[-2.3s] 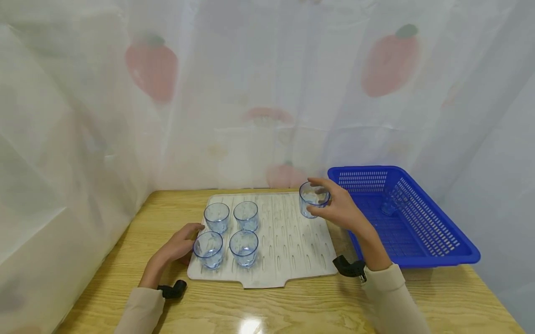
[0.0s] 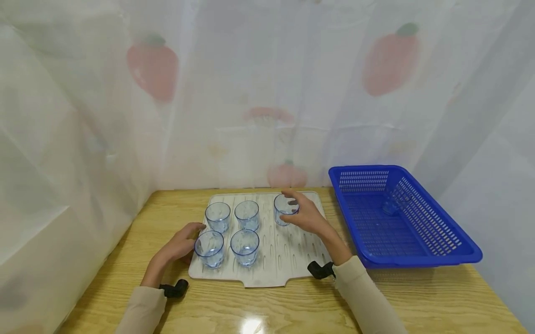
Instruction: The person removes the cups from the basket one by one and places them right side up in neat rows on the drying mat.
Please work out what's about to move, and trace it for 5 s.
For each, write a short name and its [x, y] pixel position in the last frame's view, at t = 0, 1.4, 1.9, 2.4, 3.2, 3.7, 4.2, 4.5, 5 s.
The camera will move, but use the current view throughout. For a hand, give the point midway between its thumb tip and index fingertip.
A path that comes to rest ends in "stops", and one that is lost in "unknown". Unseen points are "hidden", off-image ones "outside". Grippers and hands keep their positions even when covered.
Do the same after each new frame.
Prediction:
right hand: [281, 204] [277, 209] [276, 210] [276, 210] [280, 201] [285, 195] [292, 193] [303, 189] [328, 178]

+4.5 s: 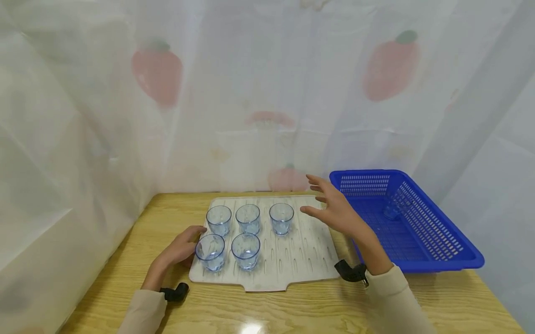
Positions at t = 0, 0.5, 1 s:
right hand: [304, 193] [329, 182] [347, 177]

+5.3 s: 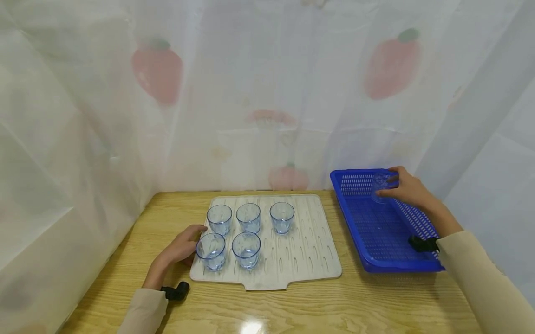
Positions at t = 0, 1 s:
clear blue glass cup: [385, 188] [365, 188]
right hand: [384, 181] [363, 183]

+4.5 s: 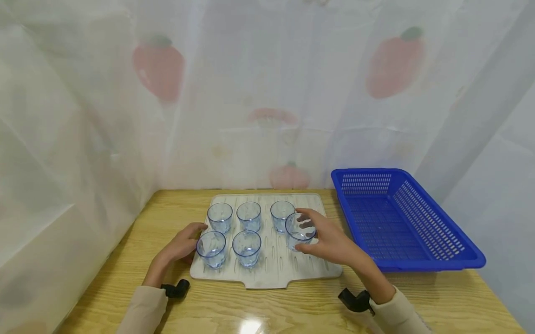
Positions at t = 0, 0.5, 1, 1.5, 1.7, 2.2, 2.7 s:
clear blue glass cup: [300, 232] [290, 240] [285, 246] stops
right hand: [294, 228] [284, 237] [281, 243] [280, 243] [280, 244] [286, 239] [292, 232]

